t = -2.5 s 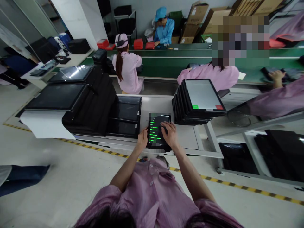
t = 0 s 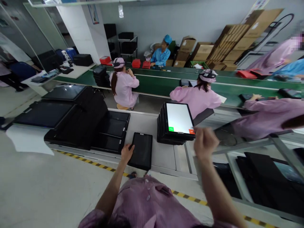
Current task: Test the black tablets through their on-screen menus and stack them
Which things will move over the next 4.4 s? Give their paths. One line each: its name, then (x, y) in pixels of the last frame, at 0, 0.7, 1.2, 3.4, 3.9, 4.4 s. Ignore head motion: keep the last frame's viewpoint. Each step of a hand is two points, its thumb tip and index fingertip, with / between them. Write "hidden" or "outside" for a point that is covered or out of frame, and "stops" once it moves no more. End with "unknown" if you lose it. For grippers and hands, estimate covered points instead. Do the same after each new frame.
black tablet: (141, 151) (142, 149) (142, 149) (150, 163) (139, 150) (142, 146)
left hand: (133, 145)/(132, 144) (134, 144)/(135, 143) (132, 150)/(133, 149) (131, 145)/(139, 149) (123, 151)/(128, 148) (135, 156)/(133, 154)
right hand: (191, 130)/(185, 129) (149, 142)/(153, 138) (148, 151)/(153, 146) (162, 176)/(160, 171) (155, 139)/(153, 140) (155, 139)/(152, 138)

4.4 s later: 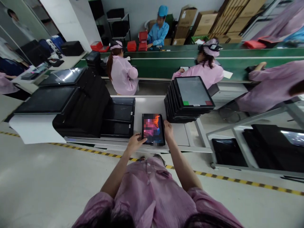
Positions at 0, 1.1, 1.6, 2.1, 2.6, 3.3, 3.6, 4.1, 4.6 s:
left hand: (146, 139)/(144, 138) (146, 145)/(143, 136) (143, 128)/(144, 129) (142, 121)/(144, 124) (143, 123)/(145, 125) (141, 123)/(144, 125) (140, 125)/(144, 126) stops
right hand: (165, 121)/(161, 120) (155, 138)/(164, 128) (157, 135)/(165, 127) (158, 133)/(165, 124) (159, 132)/(165, 124) (157, 132)/(164, 124) (159, 131)/(163, 125) (158, 132)/(164, 125) (162, 130)/(164, 123)

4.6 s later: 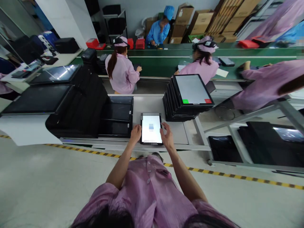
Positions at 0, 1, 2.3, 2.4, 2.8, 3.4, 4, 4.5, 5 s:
right hand: (161, 129)/(163, 122) (158, 129)/(156, 124) (156, 128)/(155, 124) (156, 128)/(155, 124) (158, 124)/(155, 120) (155, 123)/(152, 119) (157, 122)/(157, 117) (162, 125)/(164, 119) (158, 126)/(163, 119)

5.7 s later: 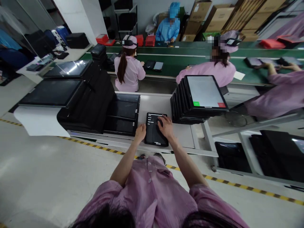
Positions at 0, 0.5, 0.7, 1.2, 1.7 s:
right hand: (158, 121)/(156, 118) (158, 126)/(157, 122) (158, 127)/(156, 124) (165, 126)/(166, 122) (164, 125)/(166, 128)

